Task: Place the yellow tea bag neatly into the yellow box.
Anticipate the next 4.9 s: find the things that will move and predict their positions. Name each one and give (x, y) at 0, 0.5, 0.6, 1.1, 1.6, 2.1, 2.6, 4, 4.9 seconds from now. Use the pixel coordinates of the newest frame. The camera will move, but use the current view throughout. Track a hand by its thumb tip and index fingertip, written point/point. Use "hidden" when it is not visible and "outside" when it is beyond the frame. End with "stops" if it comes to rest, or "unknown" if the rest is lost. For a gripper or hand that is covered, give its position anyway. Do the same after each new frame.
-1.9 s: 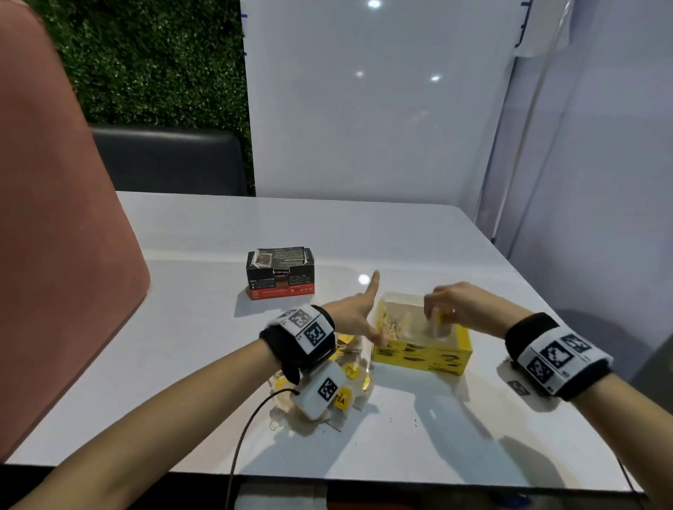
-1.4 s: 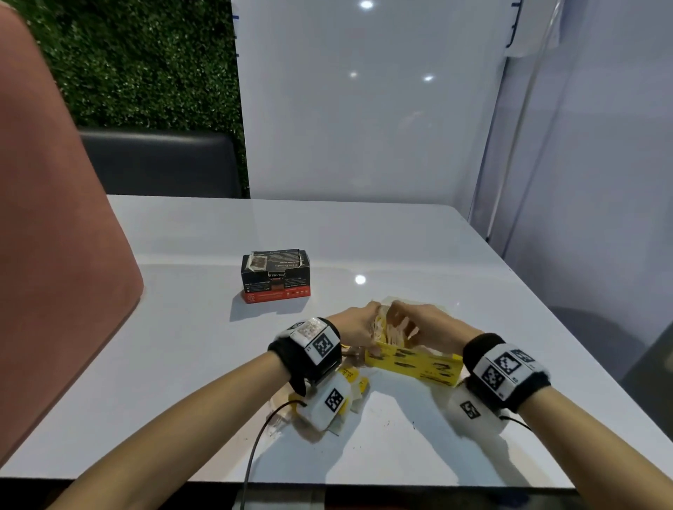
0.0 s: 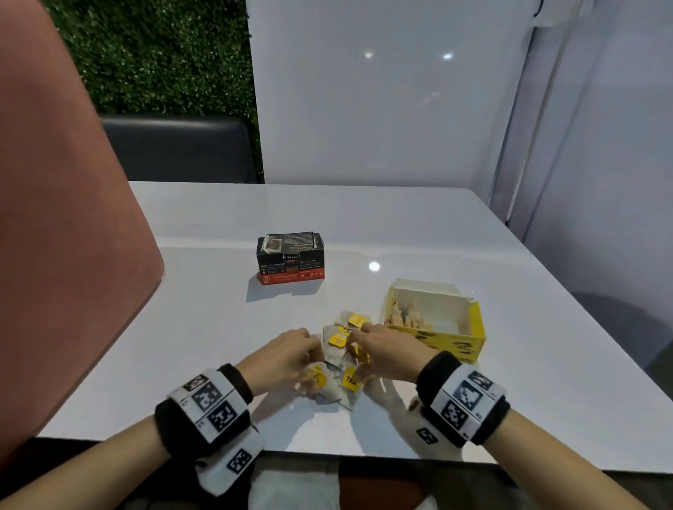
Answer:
stack of yellow-tagged tea bags: (324, 376) (309, 321) (313, 329) (359, 385) (297, 331) (299, 341) (334, 341) (330, 343) (334, 334)
left hand: (314, 368)/(321, 357) (316, 323)/(319, 318) (315, 326)/(320, 331) (347, 386)/(336, 389) (304, 333)/(302, 334) (303, 340)/(307, 340) (326, 327)/(346, 341) (317, 367)/(343, 359) (319, 336)/(341, 342)
right hand: (355, 373)/(351, 341) (359, 370)/(355, 346) (358, 368)/(356, 341) (377, 341)/(366, 334) (364, 340)/(360, 341) (365, 353)/(363, 343) (340, 329)/(337, 312) (332, 330)/(326, 325) (332, 334)/(326, 309)

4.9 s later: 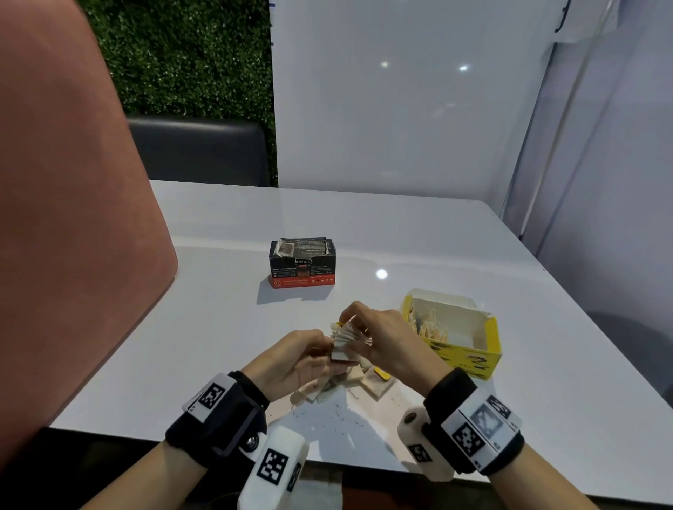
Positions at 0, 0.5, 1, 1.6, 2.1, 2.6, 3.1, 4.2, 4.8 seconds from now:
stack of yellow-tagged tea bags: (345, 342) (343, 345) (346, 337) (344, 336) (345, 337) (353, 334) (403, 311) (441, 330) (440, 334)
left hand: (329, 342)/(351, 350) (340, 350)/(342, 339) (335, 323)/(357, 331) (345, 352)/(359, 339) (344, 345)/(359, 345) (354, 347)/(362, 343) (398, 326)/(385, 300) (411, 344)/(413, 291) (337, 324)/(350, 294)
right hand: (343, 342)/(338, 316) (342, 349)/(336, 309) (349, 326)/(342, 318) (341, 334)/(338, 311) (345, 338)/(339, 310) (364, 322)/(353, 298) (410, 311)/(397, 302) (459, 335)/(438, 328) (466, 328)/(435, 309)

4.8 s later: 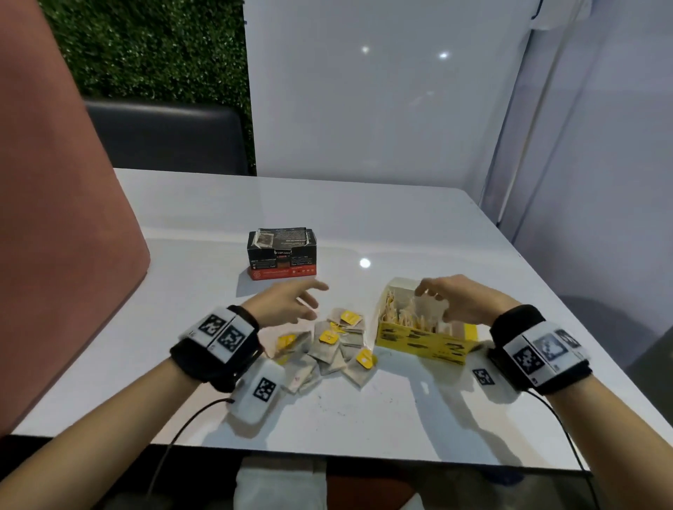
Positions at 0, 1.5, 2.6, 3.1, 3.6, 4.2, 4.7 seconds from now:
bunch of yellow-tagged tea bags: (310, 345) (303, 344) (306, 296) (310, 303) (315, 309) (325, 295) (329, 309)
left hand: (319, 315)/(331, 285) (286, 336)/(287, 314) (300, 282)/(307, 280) (302, 300)/(311, 298) (309, 332)/(312, 332) (301, 316)/(305, 312) (293, 301)/(302, 309)
right hand: (446, 316)/(416, 297) (346, 316)/(327, 311) (313, 311)/(312, 314) (330, 295)/(323, 282) (328, 304)/(328, 299) (344, 282)/(334, 286) (335, 297)/(320, 303)

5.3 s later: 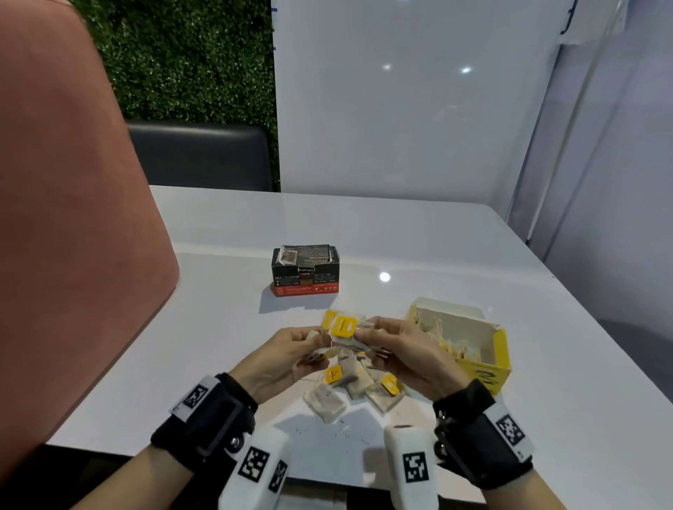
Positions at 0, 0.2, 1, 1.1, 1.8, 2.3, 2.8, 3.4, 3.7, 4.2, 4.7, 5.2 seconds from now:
bunch of yellow-tagged tea bags: (341, 332) (344, 334) (335, 331) (334, 334) (334, 341) (329, 342) (328, 333) (328, 333) (323, 334) (331, 346) (341, 346) (335, 350)
left hand: (330, 332)/(336, 338) (334, 344)/(345, 340) (327, 319)/(351, 333) (331, 326)/(354, 333) (338, 338)/(355, 332) (333, 327)/(351, 339) (323, 306)/(347, 315) (317, 300)/(352, 317) (331, 323)/(346, 327) (340, 334)/(362, 338) (338, 375)/(357, 349) (336, 344)/(358, 346)
right hand: (353, 331)/(354, 334) (353, 330)/(356, 335) (343, 314)/(347, 324) (340, 317)/(344, 326) (341, 321)/(337, 333) (322, 342)/(345, 349) (331, 342)/(344, 342) (332, 330)/(340, 328) (338, 325)/(342, 321) (349, 374)/(336, 375) (336, 333)/(338, 321) (335, 330)/(324, 313)

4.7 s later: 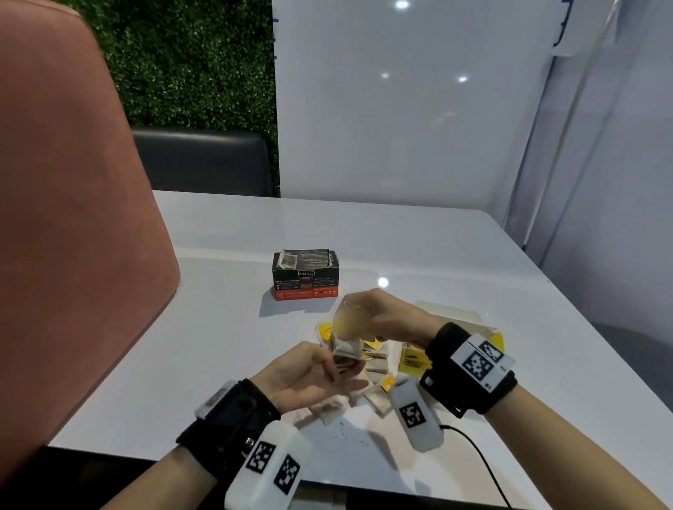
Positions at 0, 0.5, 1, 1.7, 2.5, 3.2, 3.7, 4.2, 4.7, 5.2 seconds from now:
bunch of yellow-tagged tea bags: (342, 348) (336, 351) (330, 351) (333, 353) (331, 358) (339, 353) (340, 355) (342, 344) (440, 309) (468, 345)
left hand: (338, 377)/(358, 351) (337, 346)/(358, 348) (327, 317)/(358, 345) (323, 316)/(359, 345) (339, 345)/(351, 350) (325, 322)/(364, 343) (328, 319)/(362, 341) (355, 351)/(367, 352) (435, 335)/(397, 265) (403, 335)/(404, 332)
right hand: (337, 335)/(339, 323) (336, 332)/(325, 315) (334, 341)/(321, 335) (341, 347)/(330, 335) (359, 337)/(356, 325) (360, 332)/(339, 314) (349, 338)/(347, 338) (362, 339)/(353, 320) (453, 308)/(432, 299) (462, 339)/(449, 335)

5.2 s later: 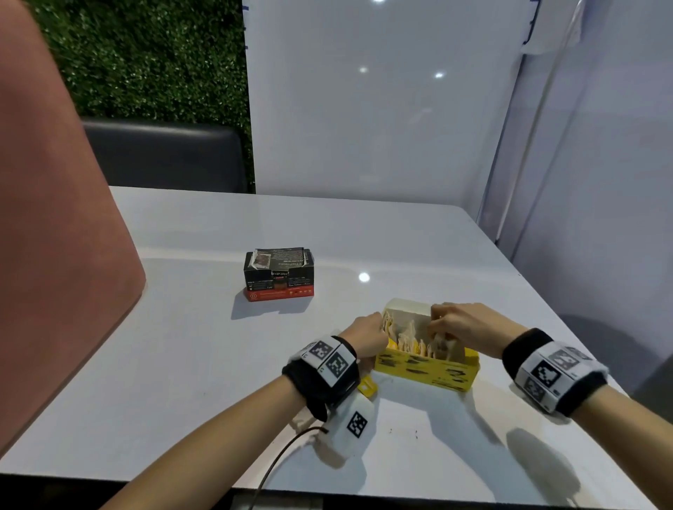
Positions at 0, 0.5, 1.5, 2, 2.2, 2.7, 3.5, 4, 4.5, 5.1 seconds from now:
bunch of yellow-tagged tea bags: (442, 342) (434, 331) (416, 336) hidden hidden hidden hidden hidden hidden hidden
few yellow-tagged tea bags: hidden hidden (303, 397) (306, 396) (305, 395) (288, 366) (296, 354) (312, 360) (309, 349) (298, 352)
loose cluster of yellow-tagged tea bags: hidden hidden (344, 371) (343, 369) (338, 370) (331, 365) (343, 354) (348, 363) (354, 346) (354, 351)
left hand: (378, 334)/(379, 331) (390, 339)/(385, 340) (299, 392)/(301, 357) (304, 406)/(323, 369) (304, 398)/(313, 379) (293, 380)/(289, 349) (301, 365)/(298, 333) (318, 367)/(322, 339) (309, 347)/(314, 337) (294, 355)/(304, 345)
right hand: (436, 336)/(423, 333) (438, 319)/(427, 311) (358, 369)/(339, 350) (365, 373)/(350, 350) (352, 382)/(339, 361) (337, 372)/(335, 367) (332, 336)/(348, 335) (332, 344)/(338, 350) (352, 325)/(352, 324) (353, 329)/(350, 329)

